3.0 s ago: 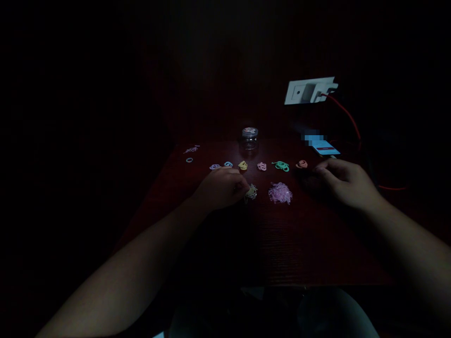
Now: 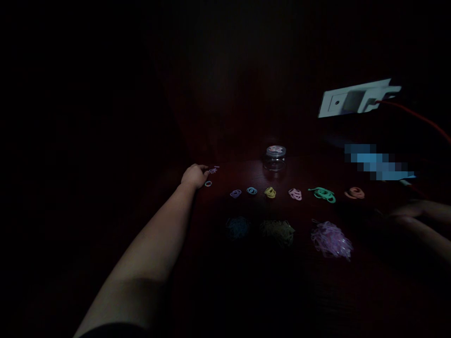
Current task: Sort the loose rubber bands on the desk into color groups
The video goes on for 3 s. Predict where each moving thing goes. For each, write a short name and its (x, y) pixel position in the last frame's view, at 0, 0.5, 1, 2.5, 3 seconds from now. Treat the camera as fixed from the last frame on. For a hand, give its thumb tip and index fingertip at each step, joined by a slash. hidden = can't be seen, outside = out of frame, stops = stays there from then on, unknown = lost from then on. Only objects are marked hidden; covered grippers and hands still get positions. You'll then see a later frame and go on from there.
thin pink rubber band: hidden (211, 172) (212, 173) (267, 201) (205, 180)
left hand: (208, 172)/(208, 169) (209, 172)/(209, 175) (211, 175)/(211, 175) (269, 203)/(262, 198) (201, 184)/(202, 182)

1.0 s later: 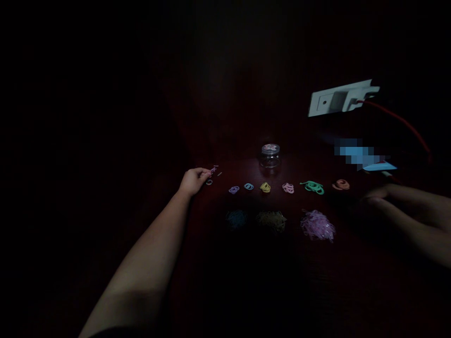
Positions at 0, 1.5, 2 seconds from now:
thin pink rubber band: (212, 172) (261, 194) (206, 179)
left hand: (211, 174)/(211, 174) (263, 196)/(257, 192) (201, 183)/(203, 181)

